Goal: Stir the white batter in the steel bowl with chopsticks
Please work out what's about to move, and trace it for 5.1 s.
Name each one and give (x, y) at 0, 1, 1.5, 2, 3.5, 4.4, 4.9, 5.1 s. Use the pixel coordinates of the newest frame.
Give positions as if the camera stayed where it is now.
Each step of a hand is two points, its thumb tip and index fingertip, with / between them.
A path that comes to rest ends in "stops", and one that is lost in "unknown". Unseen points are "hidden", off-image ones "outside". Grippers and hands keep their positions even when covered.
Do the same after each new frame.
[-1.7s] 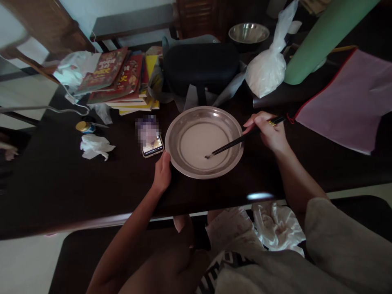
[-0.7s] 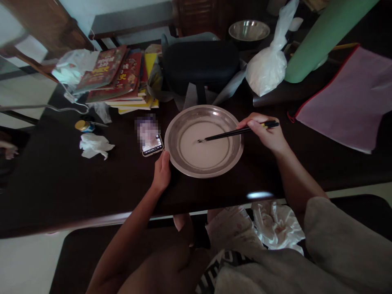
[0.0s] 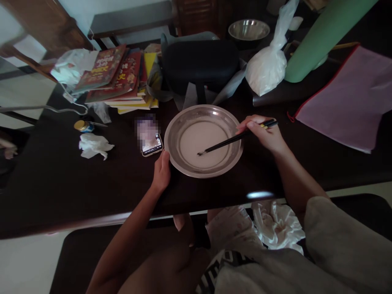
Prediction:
pair of black chopsticks: (238, 137) (243, 131) (243, 134) (236, 137) (236, 138) (243, 130) (246, 134) (236, 135)
left hand: (165, 150)/(176, 152) (167, 153)/(172, 143) (168, 156)/(172, 144) (166, 151)/(175, 150) (175, 154)/(170, 138) stops

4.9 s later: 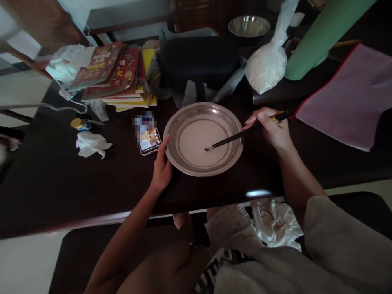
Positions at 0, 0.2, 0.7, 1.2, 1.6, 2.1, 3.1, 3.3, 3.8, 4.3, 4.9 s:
pair of black chopsticks: (246, 131) (237, 133) (243, 129) (245, 133) (244, 134) (235, 135) (243, 129) (238, 136) (236, 132) (243, 130) (235, 136)
right hand: (254, 115)/(244, 124) (246, 123)/(238, 130) (251, 117)/(242, 126) (250, 118)/(242, 127) (251, 118)/(242, 126) (244, 123)/(237, 131) (251, 118)/(242, 121) (247, 122)/(238, 124) (246, 121)/(238, 121) (250, 118)/(240, 120) (244, 123)/(235, 126)

